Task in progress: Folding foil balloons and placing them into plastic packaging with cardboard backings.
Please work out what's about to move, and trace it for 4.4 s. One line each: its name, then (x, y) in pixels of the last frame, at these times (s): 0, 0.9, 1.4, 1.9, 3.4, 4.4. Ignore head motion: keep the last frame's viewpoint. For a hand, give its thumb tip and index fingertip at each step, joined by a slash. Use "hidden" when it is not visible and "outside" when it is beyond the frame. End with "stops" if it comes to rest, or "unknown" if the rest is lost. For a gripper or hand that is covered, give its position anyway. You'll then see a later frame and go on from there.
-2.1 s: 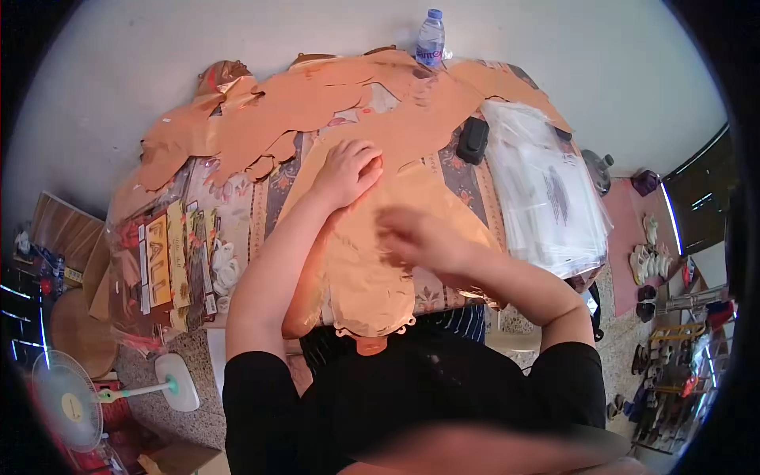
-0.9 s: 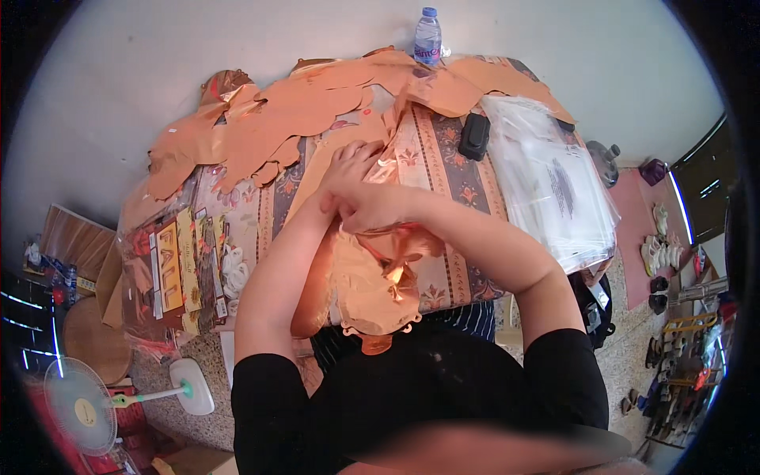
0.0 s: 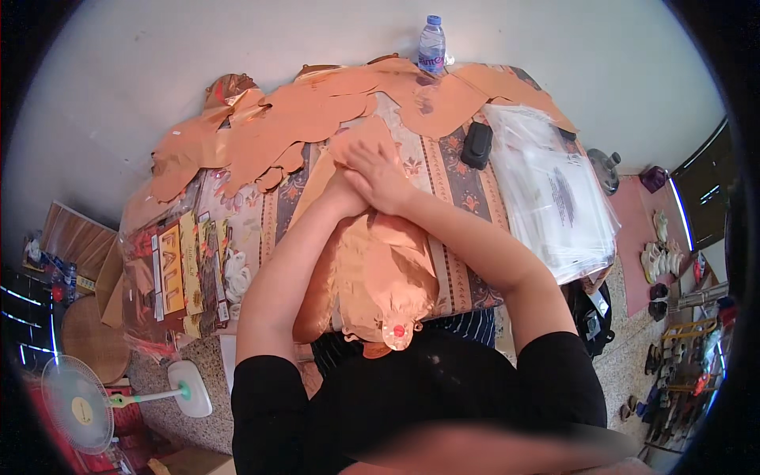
rose-gold foil balloon: (374, 226) (374, 247) (374, 244) (370, 242) (363, 231) (356, 239)
left hand: (381, 183)/(385, 162) (382, 180)/(384, 164) (378, 179)/(388, 163) (379, 178)/(383, 161) (394, 151)/(396, 133) (339, 243)/(335, 212)
right hand: (355, 171)/(352, 146) (399, 217)/(403, 176) (400, 199)/(397, 166) (381, 220)/(393, 174) unknown

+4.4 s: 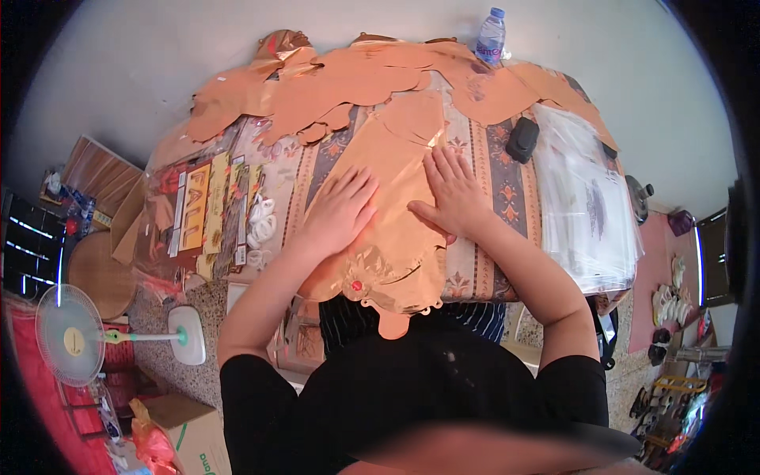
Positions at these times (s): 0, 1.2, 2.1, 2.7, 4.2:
rose-gold foil balloon: (389, 208) (406, 205) (409, 203) (408, 209) (408, 223)
left hand: (372, 207)/(373, 177) (396, 291)/(395, 277) (399, 224)/(395, 163) (397, 238)/(396, 184) (375, 274)/(385, 256)

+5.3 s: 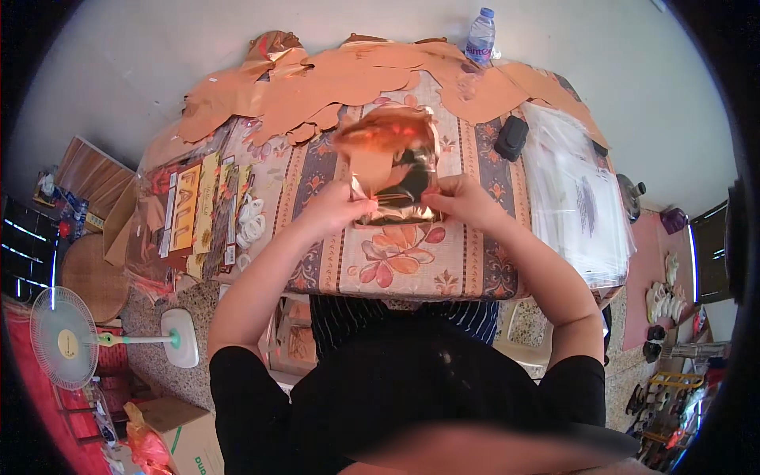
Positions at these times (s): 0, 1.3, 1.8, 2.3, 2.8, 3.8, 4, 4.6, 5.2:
left hand: (373, 210)/(372, 203) (369, 212)/(358, 179) (374, 233)/(370, 186) (367, 237)/(371, 227) (391, 228)/(397, 204) (391, 246)/(400, 205) (374, 253)/(377, 205) (359, 215)/(370, 190) (375, 204)/(360, 161)
right hand: (424, 198)/(431, 209) (428, 187)/(434, 197) (429, 190)/(435, 201) (427, 193)/(434, 204) (426, 194)/(435, 205) (420, 224)/(421, 180) (419, 225)/(424, 180) unknown

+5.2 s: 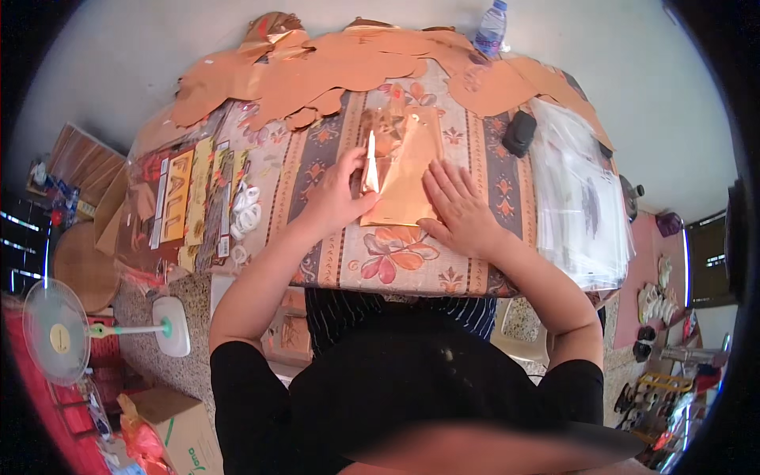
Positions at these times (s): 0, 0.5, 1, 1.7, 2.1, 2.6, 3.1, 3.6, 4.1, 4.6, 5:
left hand: (375, 195)/(360, 150) (374, 199)/(358, 151) (376, 199)/(360, 148) (376, 202)/(372, 159) (379, 201)/(377, 165) (371, 147)/(357, 139) (371, 132)/(361, 137) (365, 140)/(369, 119) (341, 146)/(342, 136) (351, 180)/(356, 169) (369, 180)/(358, 146)
right hand: (425, 217)/(432, 170) (447, 211)/(445, 169) (441, 214)/(438, 172) (436, 207)/(436, 167) stops

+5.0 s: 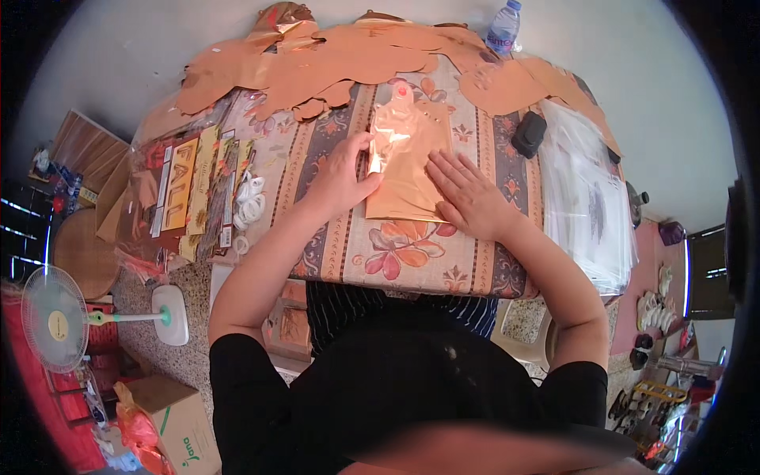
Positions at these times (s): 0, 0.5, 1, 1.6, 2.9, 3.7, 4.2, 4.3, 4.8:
rose-gold foil balloon: (407, 160) (409, 160) (411, 159) (411, 161) (414, 158) (419, 172) stops
left hand: (378, 174)/(368, 139) (377, 178)/(373, 161) (379, 174)/(374, 157) (380, 174)/(377, 155) (365, 152)/(356, 137) (378, 156)/(376, 164) (375, 155)/(376, 149) (376, 159)/(376, 155) (382, 164)/(379, 160)
right hand: (443, 203)/(432, 161) (441, 205)/(432, 162) (445, 184)/(451, 143) (445, 152)/(450, 152) (443, 148)/(446, 144) (448, 156)/(449, 154) (443, 158)/(448, 154) (442, 158)/(449, 156) (440, 155)/(444, 150)

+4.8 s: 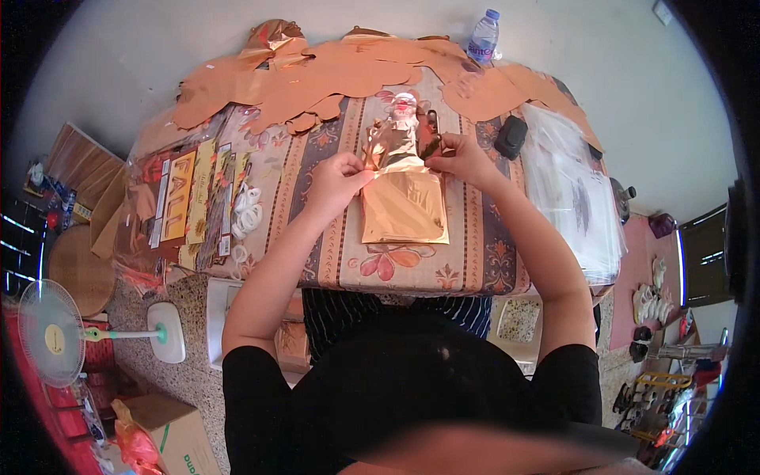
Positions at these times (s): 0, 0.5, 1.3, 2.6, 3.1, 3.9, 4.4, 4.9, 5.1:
rose-gold foil balloon: (403, 180) (397, 182) (401, 194) (402, 204) (398, 185) (397, 158) (399, 218) stops
left hand: (372, 173)/(369, 169) (364, 175)/(347, 145) (370, 181)/(368, 182) (371, 187)/(367, 186) (364, 170)/(363, 165) (374, 189)/(370, 188) (367, 233)/(376, 226) (374, 186)/(357, 141) (382, 192)/(366, 145)
right hand: (427, 163)/(431, 158) (433, 160)/(431, 159) (421, 173)/(422, 179) (427, 182)/(425, 181) (430, 161)/(429, 158) (427, 182)/(433, 181) (453, 241)/(445, 228) (415, 183)/(421, 147) (408, 190)/(416, 148)

